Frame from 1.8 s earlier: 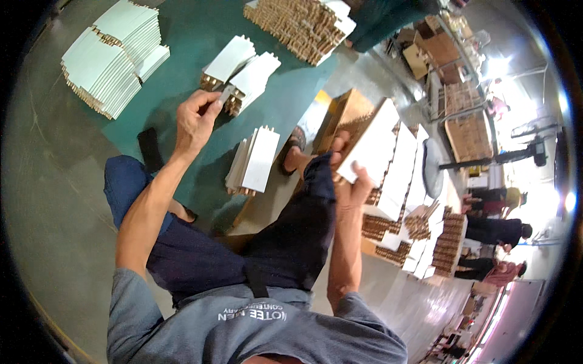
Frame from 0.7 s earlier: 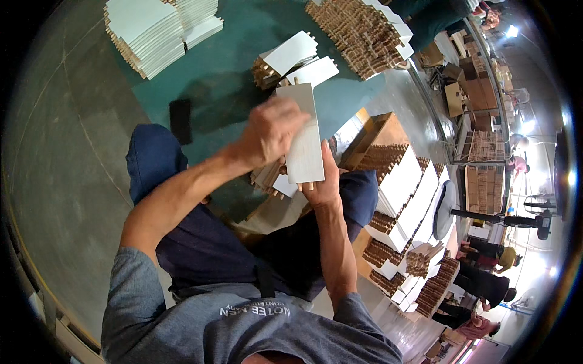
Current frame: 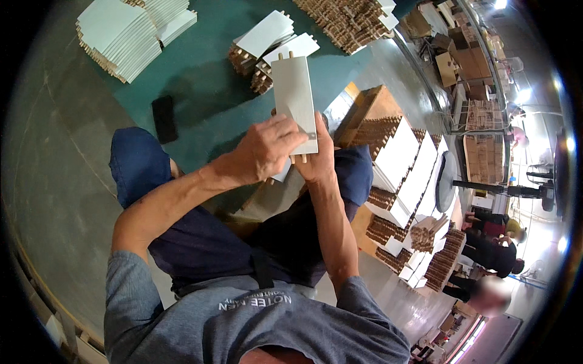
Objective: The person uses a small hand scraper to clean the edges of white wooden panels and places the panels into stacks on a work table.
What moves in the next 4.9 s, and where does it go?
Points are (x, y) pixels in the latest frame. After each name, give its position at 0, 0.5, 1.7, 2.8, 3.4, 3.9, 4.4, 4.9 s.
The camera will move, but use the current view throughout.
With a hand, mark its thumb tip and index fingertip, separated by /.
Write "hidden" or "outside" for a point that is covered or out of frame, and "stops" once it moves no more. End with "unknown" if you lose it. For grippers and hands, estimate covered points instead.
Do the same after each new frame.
small metal scraper blade: (307, 136) hidden (293, 111) hidden hidden hidden hidden hidden
handful of white doweled panels: (295, 105) (310, 102) (288, 132) (309, 116) (300, 126) (294, 133) (296, 127) (315, 125)
left hand: (295, 135)/(306, 131) (300, 182)/(311, 171) (278, 111)/(287, 107) (298, 177)/(309, 172) (288, 114)/(298, 110) (285, 99)/(293, 96) (284, 104)/(293, 98) (299, 160)/(309, 155)
right hand: (317, 115)/(294, 109) (332, 110)/(302, 98) (309, 118)/(286, 114) (332, 102)/(306, 93) (320, 115)/(300, 106) (314, 117)/(291, 111) (318, 115)/(295, 108) (337, 111)/(312, 98)

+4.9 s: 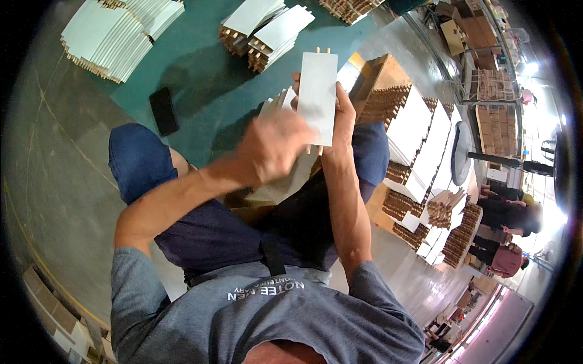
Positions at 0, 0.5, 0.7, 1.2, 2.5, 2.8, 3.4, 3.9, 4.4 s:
small metal scraper blade: hidden (258, 34) (242, 31) (229, 30) (222, 51) (223, 50) (241, 44) (230, 37) (286, 79)
handful of white doweled panels: (317, 99) (307, 123) (298, 123) (291, 133) stops
handful of white doweled panels: hidden hidden hidden hidden (407, 187) (404, 188) (446, 158) (288, 84) (284, 87)
left hand: (301, 139)/(311, 132) (250, 45)/(250, 37) (236, 42)/(238, 35) (221, 41)/(225, 32) (216, 59)/(218, 52) (214, 57)/(216, 52) (235, 50)/(235, 44) (222, 48)/(223, 40) (275, 88)/(288, 80)
right hand: (339, 82)/(311, 71) (298, 108)/(327, 99) (287, 111)/(318, 99) (326, 123)/(329, 112) (400, 181)/(396, 185) (399, 192)/(399, 187) (452, 177)/(439, 149) (315, 88)/(277, 86) (310, 90)/(283, 91)

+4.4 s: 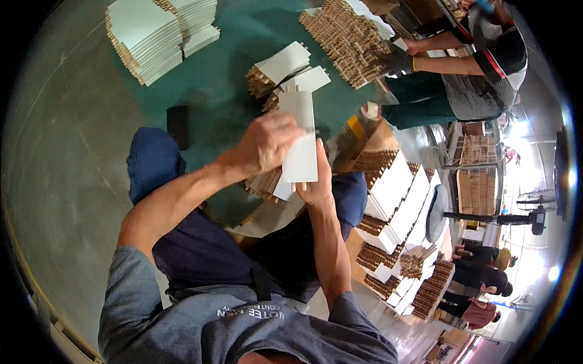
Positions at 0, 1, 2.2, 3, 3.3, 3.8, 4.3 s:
small metal scraper blade: (305, 131) hidden hidden (310, 145) (311, 160) (304, 135) (296, 110)
handful of white doweled panels: (298, 136) (328, 139) (299, 152) (301, 156) (304, 152) (305, 155) (297, 158)
left hand: (295, 136)/(306, 132) (311, 189)/(314, 184) (291, 129)/(293, 125) (297, 144)/(303, 140) (299, 164)/(308, 159) (302, 149)/(311, 145) (290, 122)/(298, 119)
right hand: (319, 143)/(296, 140) (348, 139)/(314, 121) (324, 145)/(303, 140) (321, 149)/(302, 143) (324, 148)/(303, 139) (324, 149)/(303, 142) (318, 150)/(296, 144)

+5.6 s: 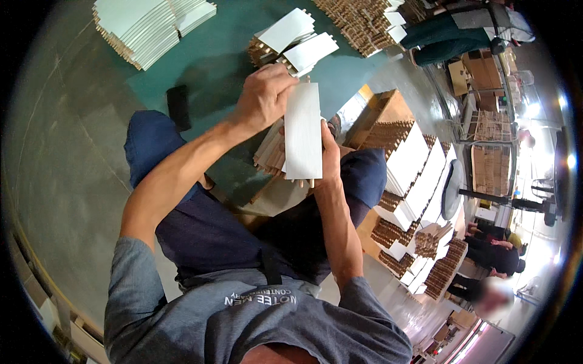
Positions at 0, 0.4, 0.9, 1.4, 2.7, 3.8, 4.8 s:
small metal scraper blade: (302, 80) (295, 80) (288, 81) (284, 85) (268, 91) (231, 115) (226, 123)
handful of white doweled panels: (302, 131) (341, 130) (333, 143) (356, 147) (304, 141) (304, 146) (303, 141)
stack of white doweled panels: (271, 150) (271, 150) (271, 150) (271, 150) (271, 150) (271, 150) (294, 144)
left hand: (296, 93)/(301, 91) (289, 98)/(292, 96) (281, 85)/(281, 79) (272, 89)/(274, 86) (261, 93)/(261, 90) (228, 121)/(227, 117) (282, 124)/(285, 132)
right hand: (324, 122)/(301, 116) (355, 126)/(334, 117) (345, 139)/(334, 127) (375, 144)/(347, 120) (313, 140)/(322, 139) (324, 140)/(310, 142) (310, 138)/(295, 141)

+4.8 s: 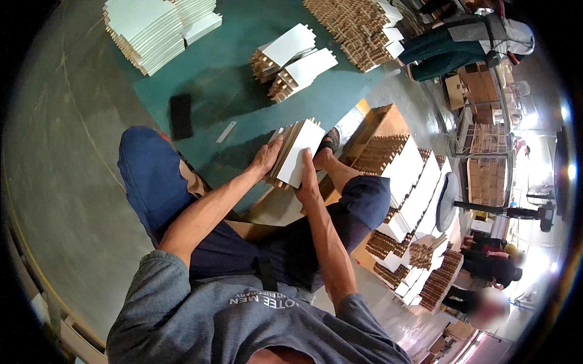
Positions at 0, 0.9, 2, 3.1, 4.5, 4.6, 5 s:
handful of white doweled panels: (302, 153) (290, 154) (294, 140) (334, 108) (376, 64) stops
stack of white doweled panels: (293, 155) (283, 154) (288, 141) (325, 111) (363, 70) stops
left hand: (282, 136)/(284, 144) (250, 157)/(248, 160) (255, 154)/(255, 156) (283, 129)/(287, 128) (302, 140)/(301, 135) (281, 144)/(281, 138) (268, 112)/(263, 104)
right hand: (309, 150)/(293, 153) (280, 174)/(278, 173) (271, 161)/(267, 158) (295, 143)/(297, 145) (331, 93)/(335, 96) (326, 98)/(332, 99) (307, 113)/(318, 107)

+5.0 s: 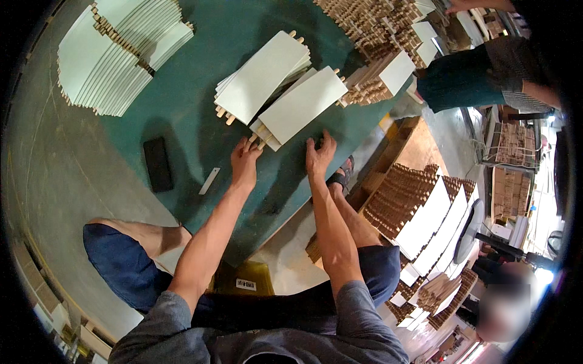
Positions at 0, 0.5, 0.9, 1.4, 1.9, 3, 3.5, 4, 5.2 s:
stack of white doweled panels: (298, 107) (299, 105) (315, 97) (334, 77) (355, 59) (365, 55) stops
fanned stack of white doweled panels: (261, 77) (261, 77) (261, 77) (261, 77) (261, 77) (261, 77) (258, 72) (247, 73) (252, 74)
left hand: (259, 148)/(252, 136) (271, 134)/(270, 125) (286, 125)/(281, 118) (303, 109)/(297, 101) (321, 94)/(319, 86) (245, 153)/(196, 125) (245, 106)/(204, 76) (188, 129)/(186, 122) (225, 103)/(232, 102)
right hand: (310, 141)/(324, 131) (279, 141)/(297, 123) (283, 133)/(303, 114) (303, 128)/(321, 114) (295, 132)/(309, 122) (299, 133)/(308, 121) (298, 134)/(307, 122) (298, 128)/(311, 116) (283, 126)/(292, 109)

